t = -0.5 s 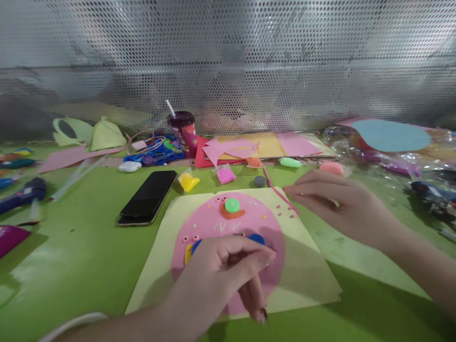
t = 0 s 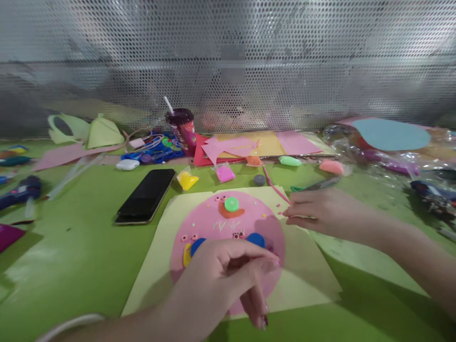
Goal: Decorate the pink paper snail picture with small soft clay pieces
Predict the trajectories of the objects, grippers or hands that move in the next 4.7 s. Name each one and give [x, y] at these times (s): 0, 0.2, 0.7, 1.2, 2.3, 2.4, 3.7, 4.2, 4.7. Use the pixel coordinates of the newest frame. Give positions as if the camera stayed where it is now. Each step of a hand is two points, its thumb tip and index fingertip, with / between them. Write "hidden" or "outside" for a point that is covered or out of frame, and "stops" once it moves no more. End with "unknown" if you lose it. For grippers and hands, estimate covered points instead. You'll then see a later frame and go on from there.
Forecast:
small pinch of pink clay: [278, 260] [278, 261] [276, 259] [266, 251] [277, 228] [272, 228] hidden hidden hidden
left hand: [277, 259]/[284, 269] [278, 260]/[284, 271] [276, 259]/[280, 270] [265, 250]/[267, 261] [254, 222]/[253, 234] [254, 224]/[252, 233] [257, 216]/[253, 233] [261, 246]/[279, 320] [228, 169]/[224, 164]
right hand: [289, 217]/[288, 222] [291, 220]/[291, 229] [300, 187]/[290, 189] [295, 210]/[293, 219] [279, 234]/[281, 234] [276, 237]/[279, 234] [285, 216]/[272, 203] unknown

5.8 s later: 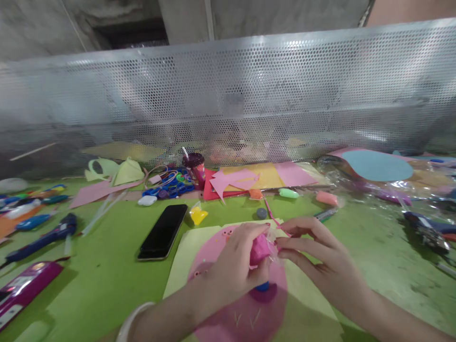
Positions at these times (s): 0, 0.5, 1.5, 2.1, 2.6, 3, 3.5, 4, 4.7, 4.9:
pink clay in clear bag: [261, 249] [263, 260] [266, 251] [271, 259] [221, 210] [218, 213] stops
orange clay in clear bag: [256, 195] [256, 195] [256, 195] [256, 195] [255, 194] [251, 210] [254, 218] [255, 224] [256, 231] [256, 235]
left hand: [266, 257]/[268, 229] [278, 270]/[274, 239] [272, 258]/[267, 228] [277, 271]/[277, 237] [229, 211]/[226, 190] [248, 205]/[256, 213] [260, 224]/[258, 233] [261, 232]/[260, 241] [273, 250]/[257, 221] [264, 241]/[259, 224]
right hand: [286, 245]/[275, 247] [281, 275]/[268, 279] [274, 247]/[273, 248] [277, 242]/[276, 254] [257, 200]/[255, 191] [259, 205]/[255, 205] [265, 232]/[261, 228] [269, 233]/[265, 243] [279, 227]/[280, 239] [273, 227]/[274, 237]

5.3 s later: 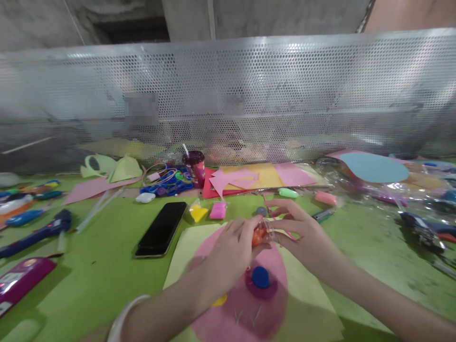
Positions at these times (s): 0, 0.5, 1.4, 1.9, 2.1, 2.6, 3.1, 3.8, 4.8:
orange clay in clear bag: [260, 233] [263, 238] [255, 233] [260, 239] [264, 243] [263, 243] [264, 242] [264, 242] [251, 230]
left hand: [269, 242]/[261, 218] [269, 244]/[264, 219] [264, 238]/[259, 214] [272, 245]/[267, 222] [274, 250]/[271, 225] [273, 249]/[271, 224] [272, 246]/[268, 223] [275, 248]/[270, 222] [264, 229]/[257, 210]
right hand: [269, 227]/[262, 233] [278, 219]/[271, 228] [278, 226]/[269, 225] [273, 231]/[264, 233] [275, 231]/[271, 244] [273, 234]/[269, 245] [279, 226]/[270, 237] [275, 230]/[270, 238] [297, 213]/[287, 201]

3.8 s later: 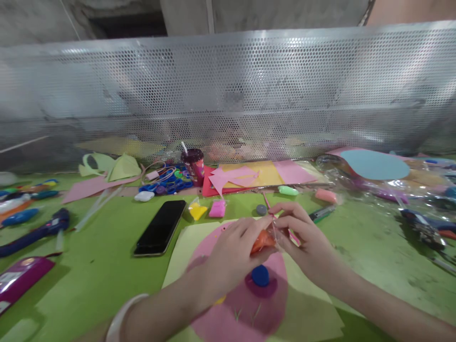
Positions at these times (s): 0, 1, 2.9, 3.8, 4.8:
orange clay in clear bag: [264, 239] [250, 227] [243, 227] [256, 239] [261, 230]
left hand: [274, 246]/[270, 219] [263, 227]/[257, 208] [244, 203]/[245, 205] [263, 219]/[266, 226] [257, 214]/[253, 222]
right hand: [275, 228]/[270, 235] [297, 210]/[286, 198] [284, 200]/[282, 196] [273, 226]/[272, 232] [277, 215]/[274, 218]

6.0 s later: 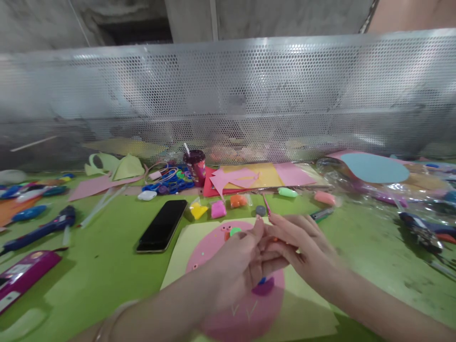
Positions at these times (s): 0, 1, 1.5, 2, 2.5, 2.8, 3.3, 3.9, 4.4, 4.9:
left hand: [270, 218]/[286, 234] [249, 240]/[257, 242] [261, 251]/[260, 261] [259, 245]/[258, 255] [262, 247]/[262, 255] [262, 249]/[262, 257] [263, 247]/[262, 261] [257, 239]/[252, 248] [257, 239]/[244, 248] [260, 239]/[252, 251]
right hand: [279, 235]/[265, 219] [275, 220]/[272, 223] [268, 250]/[257, 253] [265, 251]/[257, 246] [267, 255]/[259, 248] [267, 252]/[260, 250] [271, 250]/[261, 250] [278, 227]/[277, 234] [274, 229]/[273, 233] [267, 239]/[263, 247]

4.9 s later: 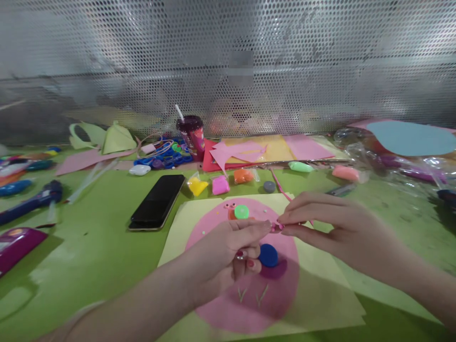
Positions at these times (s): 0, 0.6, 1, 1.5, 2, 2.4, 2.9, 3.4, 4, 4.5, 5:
right hand: [288, 223]/[282, 232] [287, 225]/[278, 231] [289, 224]/[277, 230] [288, 225]/[278, 230] [287, 226]/[279, 232] [284, 232]/[277, 234] [286, 230]/[276, 234] [286, 229]/[276, 234] [285, 228]/[272, 231] [284, 227]/[271, 227] [278, 248]/[260, 249]

